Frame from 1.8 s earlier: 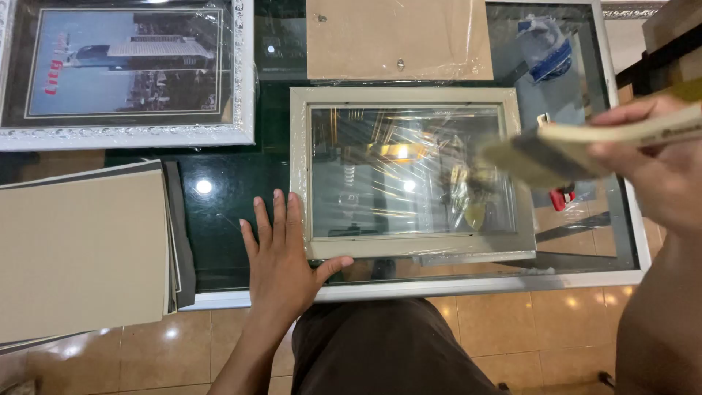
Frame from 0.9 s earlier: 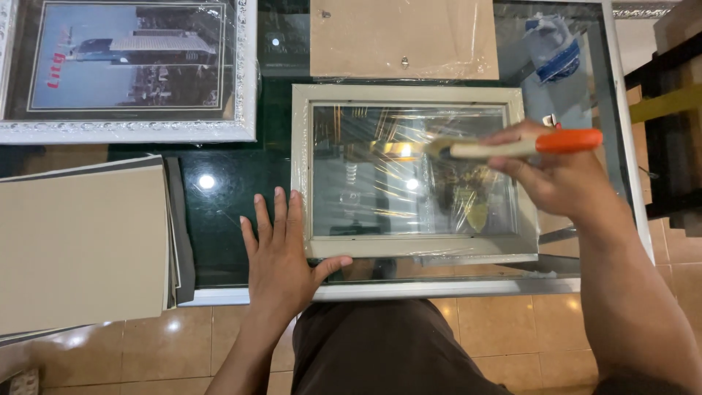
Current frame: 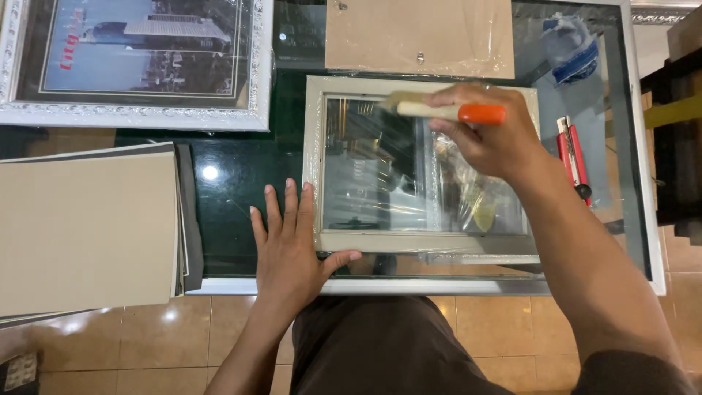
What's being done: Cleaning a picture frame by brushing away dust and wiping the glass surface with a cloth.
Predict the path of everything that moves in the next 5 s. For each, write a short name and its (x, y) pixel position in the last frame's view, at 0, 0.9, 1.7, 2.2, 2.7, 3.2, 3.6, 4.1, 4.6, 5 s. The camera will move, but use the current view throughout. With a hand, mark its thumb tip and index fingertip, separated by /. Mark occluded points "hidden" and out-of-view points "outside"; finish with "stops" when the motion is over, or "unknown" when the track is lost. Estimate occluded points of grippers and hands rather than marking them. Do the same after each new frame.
wide paintbrush with orange-tipped handle: (433, 110) (364, 130) (437, 170) (509, 194) (612, 185) (385, 148) (564, 147) (424, 122) (523, 101) (605, 125)
right hand: (429, 121)/(431, 98) (367, 145)/(351, 141) (434, 166)/(433, 148) (485, 198)/(482, 187) (578, 190)/(593, 175) (370, 147)/(372, 132) (546, 145)/(541, 135) (401, 116)/(401, 101) (507, 96)/(496, 90) (585, 132)/(605, 99)

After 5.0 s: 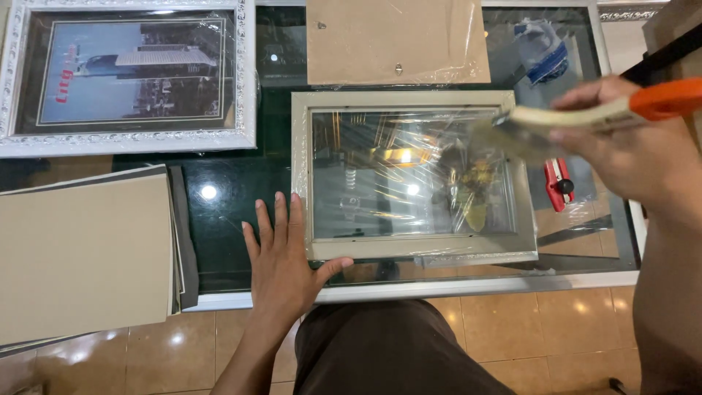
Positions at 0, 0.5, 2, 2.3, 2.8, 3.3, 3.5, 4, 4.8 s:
wide paintbrush with orange-tipped handle: (576, 123) (526, 112) (423, 155) (368, 134) (355, 132) (386, 245) (475, 171) (431, 202) (372, 173)
left hand: (352, 263)/(293, 199) (350, 261)/(296, 200) (355, 263)/(287, 201) (355, 262)/(288, 201) (355, 263)/(287, 202) (335, 260)/(286, 201) (354, 262)/(287, 201) stops
right hand: (558, 130)/(574, 98) (524, 126)/(518, 109) (420, 172)/(411, 151) (373, 146)/(367, 129) (357, 148)/(341, 131) (391, 262)/(369, 247) (464, 170)/(457, 146) (412, 210)/(407, 182) (355, 179)/(355, 151)

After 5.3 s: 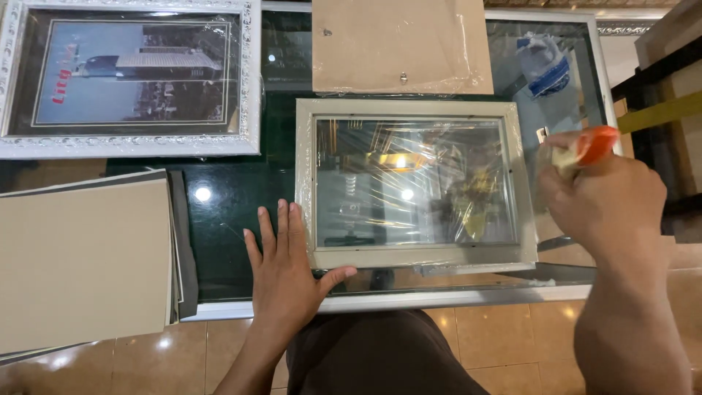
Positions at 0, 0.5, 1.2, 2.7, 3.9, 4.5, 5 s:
wide paintbrush with orange-tipped handle: (570, 157) (405, 119) (516, 204) (452, 162) (395, 100) (366, 165) (322, 176)
left hand: (354, 270)/(290, 207) (354, 271)/(286, 208) (511, 273)/(509, 180) (454, 184)/(447, 160) (395, 127)/(384, 103) (353, 179)/(356, 159) (341, 195)/(339, 159)
right hand: (548, 165)/(551, 149) (390, 123)/(385, 95) (509, 237)/(512, 211) (439, 277)/(442, 252) (398, 289)/(391, 259) (403, 281)/(389, 255) (458, 256)/(449, 233)

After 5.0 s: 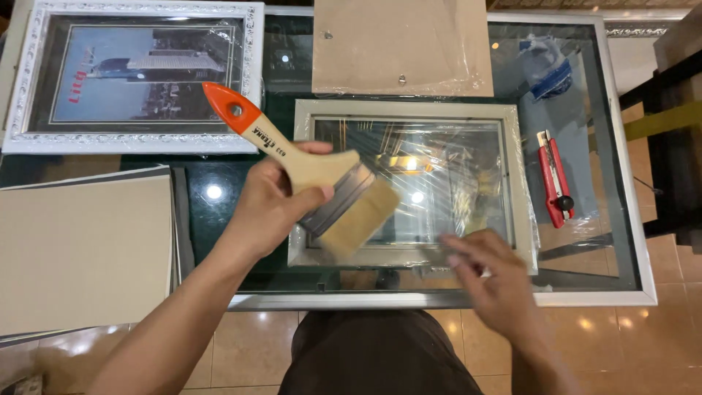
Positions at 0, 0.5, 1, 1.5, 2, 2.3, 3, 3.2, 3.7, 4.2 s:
wide paintbrush with orange-tipped handle: (313, 176) (479, 118) (327, 118) (434, 147) (425, 164) (317, 167) (472, 201) (440, 197) (330, 217) (364, 172)
left hand: (331, 195)/(331, 159) (487, 129)/(482, 101) (329, 135)/(328, 99) (454, 161)/(445, 134) (436, 181)/(433, 153) (317, 185)/(317, 150) (492, 214)/(479, 188) (451, 210)/(448, 185) (325, 247)/(312, 222) (333, 286)/(274, 210)
right hand: (452, 260)/(443, 236) (503, 197)/(518, 166) (495, 196)/(517, 165) (518, 196)/(546, 159) (511, 198)/(544, 159) (506, 196)/(539, 161) (545, 201)/(554, 155) (536, 200)/(550, 155) (473, 217)/(508, 167) (361, 181)/(348, 158)

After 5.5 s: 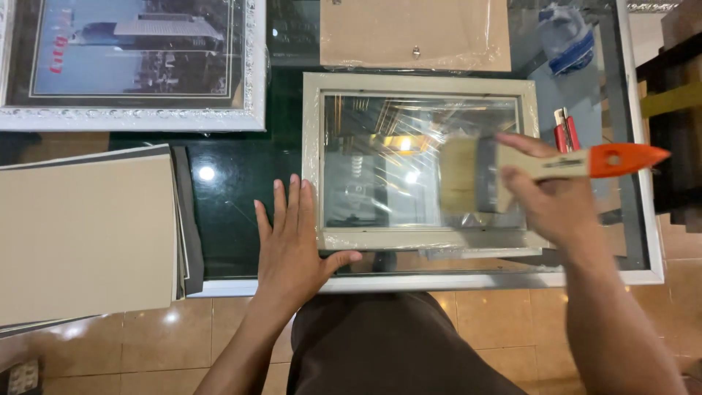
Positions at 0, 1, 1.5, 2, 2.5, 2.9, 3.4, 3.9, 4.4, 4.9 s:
wide paintbrush with orange-tipped handle: (532, 169) (673, 116) (622, 181) stops
blue and grey cloth: (566, 39) (566, 39) (574, 42) (543, 73) (456, 129) (451, 131) (469, 142) (483, 174) (403, 192) (346, 169)
right hand: (505, 171)/(498, 141) (660, 101)/(659, 89) (587, 55)/(619, 25) (553, 78)/(562, 55) (450, 138)/(468, 129) (451, 139)/(454, 123) (475, 142)/(469, 128) (481, 172)/(485, 160) (400, 216)/(396, 200) (343, 194)/(340, 184)

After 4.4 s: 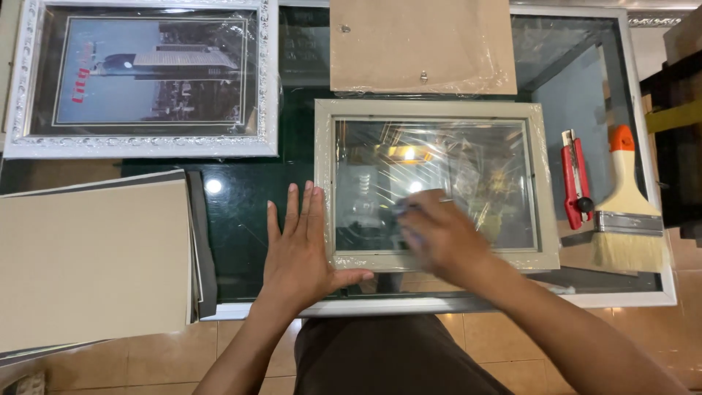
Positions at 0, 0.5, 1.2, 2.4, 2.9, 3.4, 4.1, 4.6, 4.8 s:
blue and grey cloth: (408, 211) (352, 188) (451, 139) (345, 135) (427, 176) (425, 176) (427, 219) (453, 222) (348, 206)
right hand: (406, 234)/(401, 219) (349, 213)/(347, 203) (447, 150)/(447, 136) (349, 145)/(339, 132) (430, 188)/(430, 174) (426, 190)/(425, 174) (429, 236)/(430, 226) (454, 233)/(454, 223) (360, 227)/(354, 214)

